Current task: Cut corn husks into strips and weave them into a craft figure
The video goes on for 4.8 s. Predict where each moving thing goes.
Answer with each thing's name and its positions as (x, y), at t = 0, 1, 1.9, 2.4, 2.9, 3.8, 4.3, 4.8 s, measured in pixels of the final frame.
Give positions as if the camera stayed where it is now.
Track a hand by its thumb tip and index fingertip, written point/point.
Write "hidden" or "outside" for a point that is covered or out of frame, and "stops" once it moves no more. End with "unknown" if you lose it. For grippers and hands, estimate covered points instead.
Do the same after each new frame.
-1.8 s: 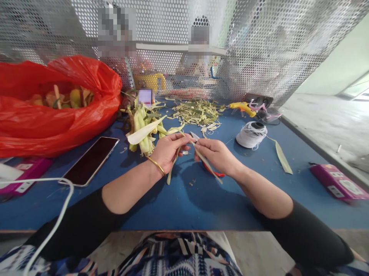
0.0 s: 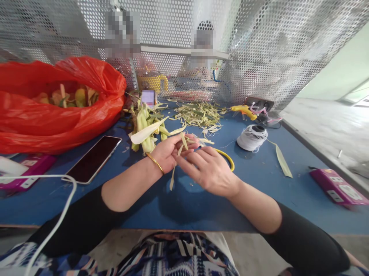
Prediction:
woven corn husk strips: (183, 144) (193, 143) (199, 148) (190, 144) (190, 141) (195, 144) (195, 146) (200, 156)
left hand: (185, 135)/(192, 136) (197, 143)/(198, 138) (205, 149)/(203, 151) (194, 139)/(193, 142) (196, 138)/(195, 141) (201, 145)/(195, 148) (200, 147)/(196, 150) (202, 162)/(202, 168)
right hand: (185, 164)/(181, 163) (202, 137)/(203, 143) (204, 137)/(207, 146) (199, 143)/(203, 147) (200, 136)/(198, 142) (203, 145)/(208, 155) (203, 148)/(207, 157) (196, 147)/(201, 154)

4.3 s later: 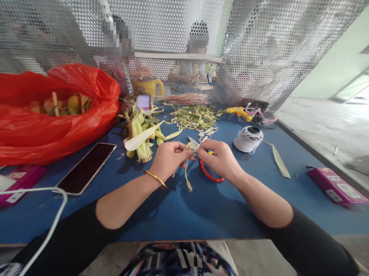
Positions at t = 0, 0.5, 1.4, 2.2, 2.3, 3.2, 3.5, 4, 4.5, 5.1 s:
woven corn husk strips: (191, 150) (196, 161) (203, 173) (193, 156) (193, 155) (184, 149) (183, 150) (183, 146) (186, 150) (195, 157)
left hand: (196, 152)/(192, 154) (198, 166)/(198, 173) (207, 182)/(203, 190) (199, 157)/(201, 162) (199, 156)/(201, 162) (200, 152)/(192, 155) (194, 146)/(191, 149) (186, 136)/(189, 145) (196, 148)/(189, 151) (201, 156)/(196, 161)
right hand: (199, 152)/(203, 161) (192, 151)/(197, 158) (201, 138)/(204, 142) (199, 151)/(198, 152) (198, 150)/(201, 155) (183, 167)/(186, 170) (182, 182)/(183, 186) (192, 149)/(195, 155) (197, 151)/(201, 159) (191, 149)/(196, 155)

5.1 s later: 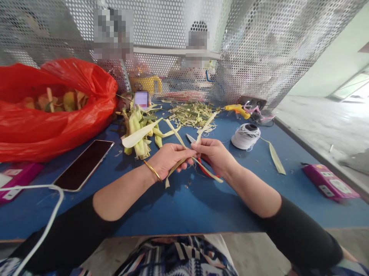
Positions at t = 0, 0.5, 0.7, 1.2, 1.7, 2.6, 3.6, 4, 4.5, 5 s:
woven corn husk strips: (193, 154) (194, 161) (193, 158) (185, 140) (185, 143) (186, 143) (188, 151) (190, 156) (193, 159) (189, 152)
left hand: (199, 152)/(194, 158) (204, 162)/(198, 167) (208, 165)/(200, 170) (193, 142)/(192, 139) (195, 143)/(191, 142) (192, 141)/(190, 142) (198, 150)/(192, 157) (202, 162)/(197, 170) (201, 162)/(198, 168) (195, 146)/(194, 153)
right hand: (189, 146)/(194, 151) (190, 145)/(190, 149) (187, 150)/(190, 155) (185, 153)/(191, 161) (186, 153)/(190, 162) (191, 147)/(191, 152) (194, 146)/(195, 152) (188, 149)/(191, 154) (190, 144)/(192, 152) (197, 139)/(196, 144)

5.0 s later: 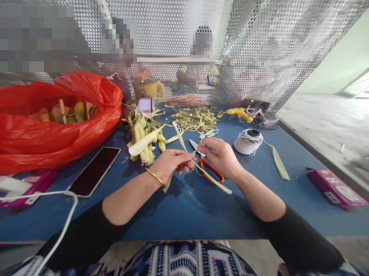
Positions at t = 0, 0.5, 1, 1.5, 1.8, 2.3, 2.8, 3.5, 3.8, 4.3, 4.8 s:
woven corn husk strips: (191, 159) (186, 148) (184, 149) (192, 143) (195, 144) (190, 145) (190, 151) (187, 150) (195, 165) (193, 160) (180, 150)
left hand: (198, 155)/(196, 161) (195, 149)/(193, 145) (191, 148)/(190, 146) (187, 151)/(196, 140) (179, 153)/(195, 140) (190, 143)/(194, 140) (196, 149)/(191, 152) (192, 142)/(190, 150) (200, 171)/(196, 176) (196, 161)/(192, 169) (184, 143)/(186, 148)
right hand: (199, 147)/(199, 152) (185, 162)/(187, 169) (186, 165)/(193, 173) (196, 148)/(198, 156) (201, 149)/(205, 157) (195, 152)/(198, 160) (193, 153)/(197, 163) (201, 149)/(199, 153) (187, 158)/(193, 167) (198, 153)/(200, 158) (188, 165)/(191, 173)

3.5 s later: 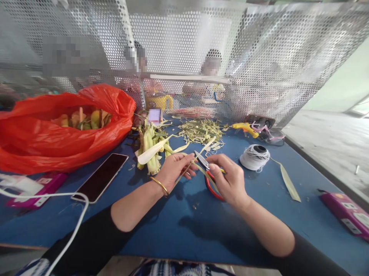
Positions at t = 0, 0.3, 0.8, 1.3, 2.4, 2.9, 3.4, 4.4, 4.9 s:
woven corn husk strips: (194, 162) (201, 178) (199, 172) (186, 162) (197, 166) (196, 164) (194, 162) (192, 161) (190, 160)
left hand: (199, 154)/(197, 163) (206, 185)/(202, 190) (202, 174)/(198, 181) (191, 155)/(192, 160) (202, 164)/(201, 167) (203, 165)/(200, 165) (201, 164)/(195, 162) (197, 162)/(195, 163) (195, 158)/(193, 159)
right hand: (209, 162)/(205, 166) (193, 170)/(199, 180) (205, 166)/(207, 171) (194, 178)/(196, 186) (201, 161)/(202, 169) (200, 162)/(201, 169) (197, 174)/(189, 173) (204, 162)/(201, 165) (200, 160)/(197, 168)

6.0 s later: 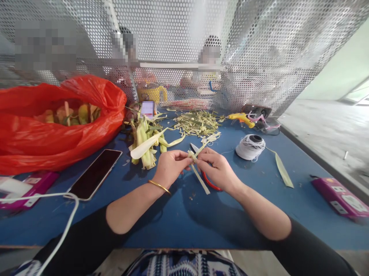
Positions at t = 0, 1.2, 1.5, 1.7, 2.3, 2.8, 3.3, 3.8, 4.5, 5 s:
woven corn husk strips: (193, 157) (200, 166) (199, 167) (195, 163) (187, 147) (186, 135) (185, 136) (189, 140) (203, 149) (207, 157)
left hand: (195, 160)/(192, 160) (204, 173)/(201, 176) (203, 174)/(199, 179) (199, 167)/(195, 175) (194, 150)/(192, 154) (195, 130)/(191, 135) (193, 131)/(189, 134) (200, 132)/(196, 139) (208, 148)/(206, 152) (207, 158)/(206, 164)
right hand: (197, 161)/(202, 174) (205, 144)/(207, 151) (204, 147)/(205, 151) (197, 153)/(197, 151) (211, 148)/(207, 146) (182, 156)/(185, 155) (180, 165)/(189, 176) (202, 144)/(200, 144) (206, 137)/(208, 148) (211, 135)/(220, 152)

